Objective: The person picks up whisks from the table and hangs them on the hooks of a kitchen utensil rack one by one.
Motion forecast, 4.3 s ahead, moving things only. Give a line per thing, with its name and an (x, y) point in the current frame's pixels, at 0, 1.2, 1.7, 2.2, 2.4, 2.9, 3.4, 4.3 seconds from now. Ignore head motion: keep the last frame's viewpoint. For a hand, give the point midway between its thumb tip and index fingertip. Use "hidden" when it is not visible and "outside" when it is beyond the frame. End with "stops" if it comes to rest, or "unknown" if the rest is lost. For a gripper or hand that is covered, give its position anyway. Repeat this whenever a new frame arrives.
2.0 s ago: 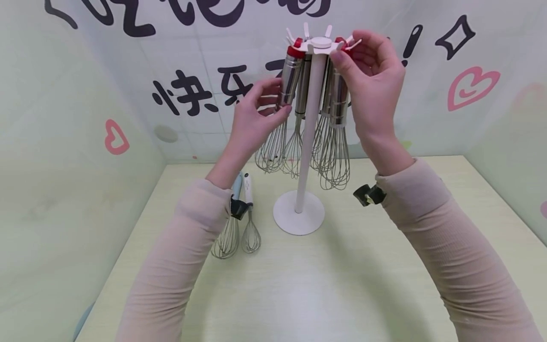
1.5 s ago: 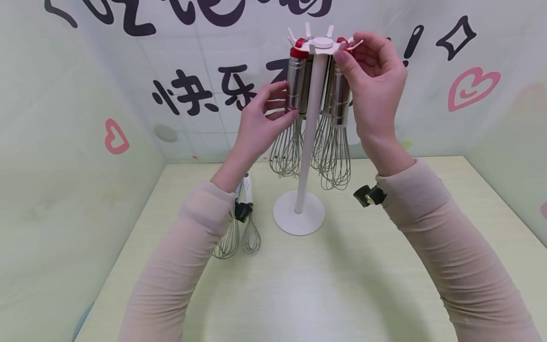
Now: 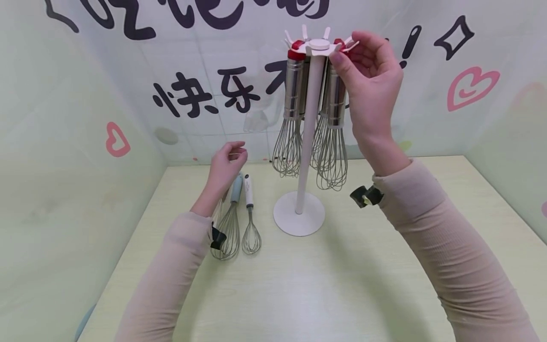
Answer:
left hand: (238, 148) (212, 177) (209, 184) (212, 187) (212, 189) (214, 191) (214, 192) (209, 190)

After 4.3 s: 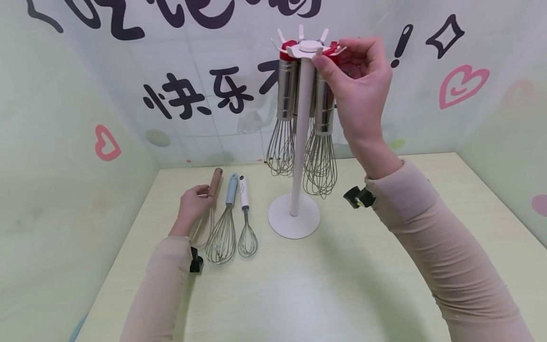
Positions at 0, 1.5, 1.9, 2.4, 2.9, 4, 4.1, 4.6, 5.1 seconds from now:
wooden-handled whisk: (209, 202) (199, 168) (214, 160) (230, 154) (243, 139) (252, 119) (252, 117) (255, 110) (259, 109)
left hand: (203, 192) (189, 152) (205, 146) (222, 139) (236, 126) (245, 106) (245, 104) (249, 97) (253, 96)
right hand: (320, 51) (322, 49) (333, 48) (330, 47) (326, 49) (327, 51) stops

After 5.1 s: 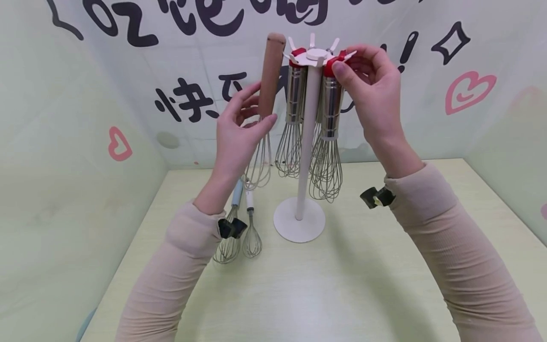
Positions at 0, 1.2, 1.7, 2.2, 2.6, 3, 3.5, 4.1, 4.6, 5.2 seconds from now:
left hand: (261, 100) (263, 107) (256, 111) (226, 109) (214, 127) (213, 149) (215, 177) (226, 193) (229, 197) (230, 199)

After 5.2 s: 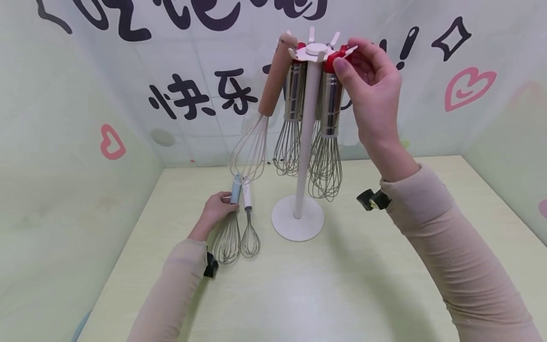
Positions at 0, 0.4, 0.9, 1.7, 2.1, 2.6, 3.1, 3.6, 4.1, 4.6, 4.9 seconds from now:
blue-handled whisk: (232, 216) (231, 216) (223, 213) (210, 199) (199, 187) (197, 175) (208, 163) (223, 158) (234, 150) (240, 141) (247, 138)
white utensil rack: (305, 142) (305, 141) (303, 141) (301, 142) (296, 142) stops
left hand: (227, 199) (225, 199) (216, 193) (197, 179) (186, 169) (186, 159) (202, 148) (221, 144) (232, 136) (241, 127) (245, 125)
right hand: (333, 53) (333, 53) (328, 54) (321, 57) (314, 57) (310, 58) (309, 58) (312, 55) stops

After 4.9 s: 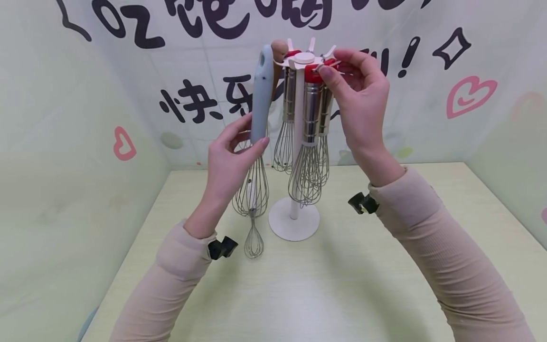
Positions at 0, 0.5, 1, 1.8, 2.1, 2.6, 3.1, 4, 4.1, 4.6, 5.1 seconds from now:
blue-handled whisk: (258, 135) (258, 135) (258, 133) (260, 135) (261, 135) (261, 132) (264, 129) (268, 127) stops
left hand: (253, 127) (253, 125) (252, 124) (255, 124) (255, 125) (255, 123) (258, 125) (260, 126) (257, 127) (233, 136) (227, 161)
right hand: (320, 62) (320, 63) (320, 63) (321, 61) (320, 61) (318, 62) (315, 65) (301, 65) (300, 65) (299, 65) (309, 58)

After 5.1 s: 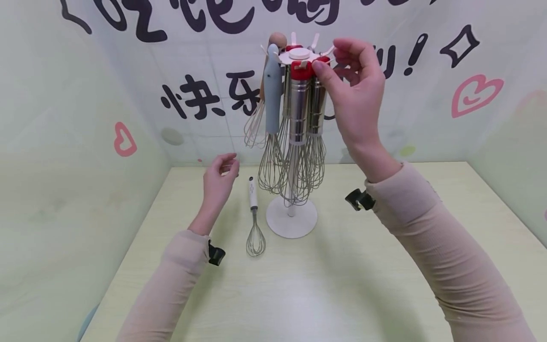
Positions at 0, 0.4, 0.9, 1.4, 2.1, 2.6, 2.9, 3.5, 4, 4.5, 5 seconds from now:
small white-handled whisk: (255, 217) (255, 217) (255, 217) (255, 217) (255, 216) (252, 216) (250, 217) (248, 217) (242, 215) (238, 212) (228, 201)
left hand: (230, 158) (235, 174) (239, 188) (242, 196) (244, 199) (245, 201) (244, 202) (244, 204) (238, 200) (233, 195) (221, 184)
right hand: (317, 53) (321, 50) (320, 52) (320, 54) (319, 54) (318, 55) (321, 54) (317, 62) (315, 68) stops

